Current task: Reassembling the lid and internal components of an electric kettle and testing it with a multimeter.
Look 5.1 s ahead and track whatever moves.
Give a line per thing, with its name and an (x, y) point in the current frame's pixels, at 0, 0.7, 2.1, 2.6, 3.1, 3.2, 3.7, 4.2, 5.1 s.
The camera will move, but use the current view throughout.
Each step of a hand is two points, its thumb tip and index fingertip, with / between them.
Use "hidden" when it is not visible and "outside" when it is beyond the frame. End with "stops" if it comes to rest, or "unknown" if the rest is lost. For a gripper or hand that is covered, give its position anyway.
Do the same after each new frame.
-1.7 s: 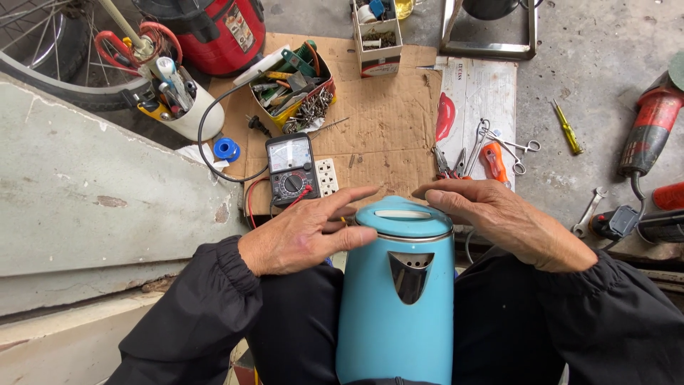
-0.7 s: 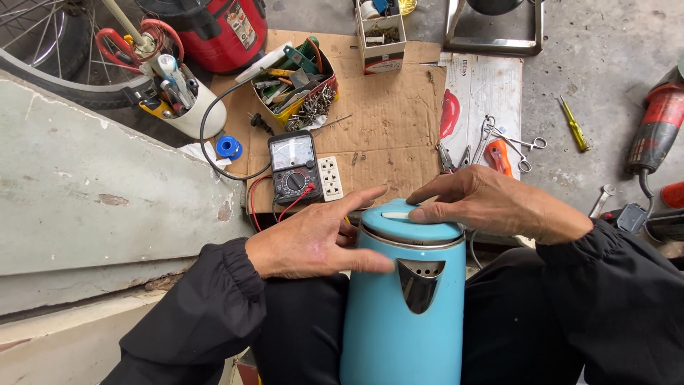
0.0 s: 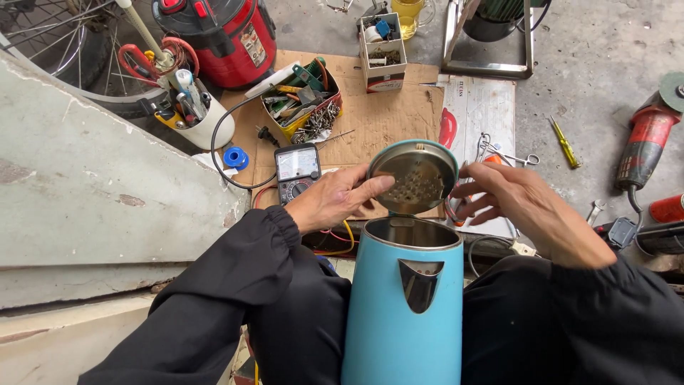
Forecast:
light blue electric kettle: (405, 294) (406, 292) (399, 283) (388, 290) (389, 289) (390, 288) (391, 288) (408, 278) (410, 280)
left hand: (385, 185)/(385, 191) (382, 186)/(389, 185) (376, 180)/(382, 181) (374, 177)/(380, 179) (375, 176)/(379, 174) (376, 176)/(379, 176) (377, 177)/(379, 178) (378, 177)/(382, 183) (315, 150)/(317, 153)
right hand: (475, 166)/(453, 184) (455, 243)/(433, 258) (434, 226)/(433, 234) (429, 212)/(425, 216) (430, 207)/(427, 215) (430, 207)/(425, 216) (429, 207)/(426, 217) (440, 218)/(431, 234) (443, 216)/(432, 233)

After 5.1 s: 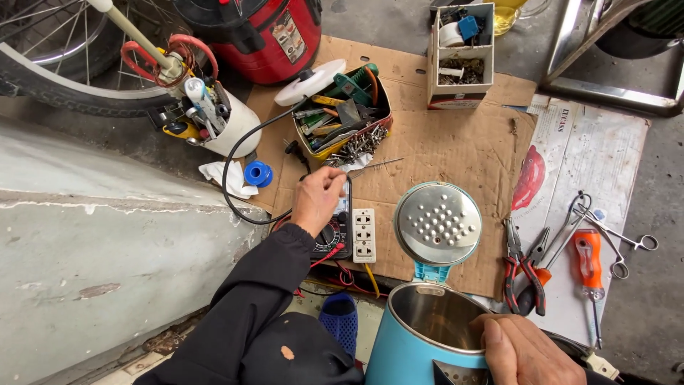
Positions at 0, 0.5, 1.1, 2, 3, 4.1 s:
light blue electric kettle: (433, 332) (441, 350) (448, 292) (518, 304) (524, 280) (524, 280)
left hand: (340, 178)/(343, 180) (380, 255)/(377, 266) (401, 261)/(421, 255) (393, 256)/(398, 237) (339, 146)/(335, 136) (322, 117)/(327, 99)
right hand: (494, 326)/(474, 342) (507, 331)/(498, 384) (547, 190)/(539, 253) (624, 214)/(584, 250) outside (371, 221)/(362, 216)

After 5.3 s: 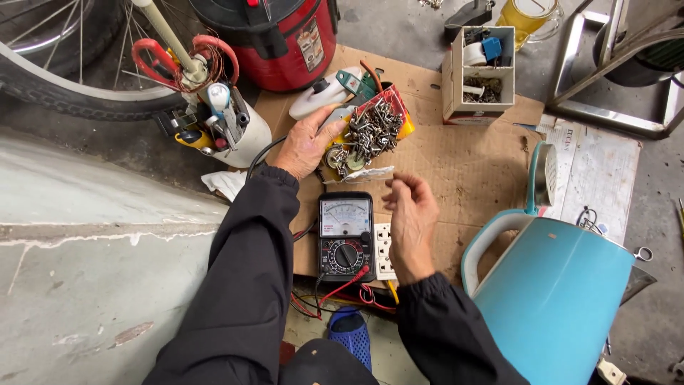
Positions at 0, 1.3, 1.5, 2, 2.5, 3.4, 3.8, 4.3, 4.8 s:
left hand: (346, 122)/(345, 103) (347, 126)/(348, 108) (347, 129)/(347, 111) (345, 132)/(347, 114) (343, 130)/(344, 111) (344, 135)/(345, 118) (349, 128)/(349, 110) (346, 128)/(346, 111) (339, 128)/(341, 111)
right hand: (395, 182)/(394, 175) (413, 225)/(419, 219) (398, 230)/(398, 220) (400, 224)/(401, 222) (431, 172)/(431, 160) (504, 95)/(506, 96) (508, 42)/(505, 26) (523, 30)/(512, 19) (518, 46)/(502, 37)

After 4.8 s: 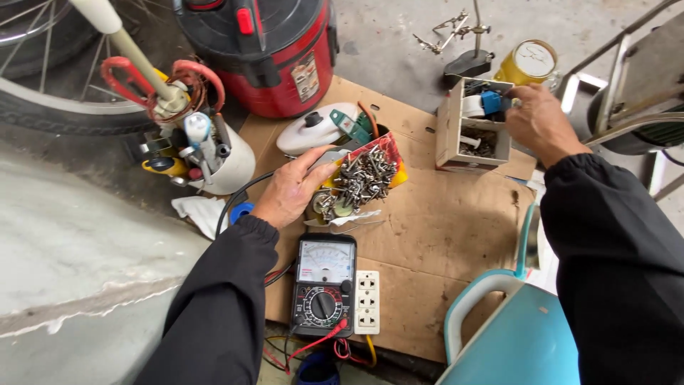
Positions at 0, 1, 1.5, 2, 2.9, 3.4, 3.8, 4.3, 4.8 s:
right hand: (515, 108)/(500, 96) (389, 186)/(387, 173) (382, 192)/(379, 174) (373, 181)/(379, 173) (390, 182)/(393, 171) (370, 196)/(360, 182) (363, 200)/(358, 185) (379, 186)/(376, 179) (375, 181)/(378, 181)

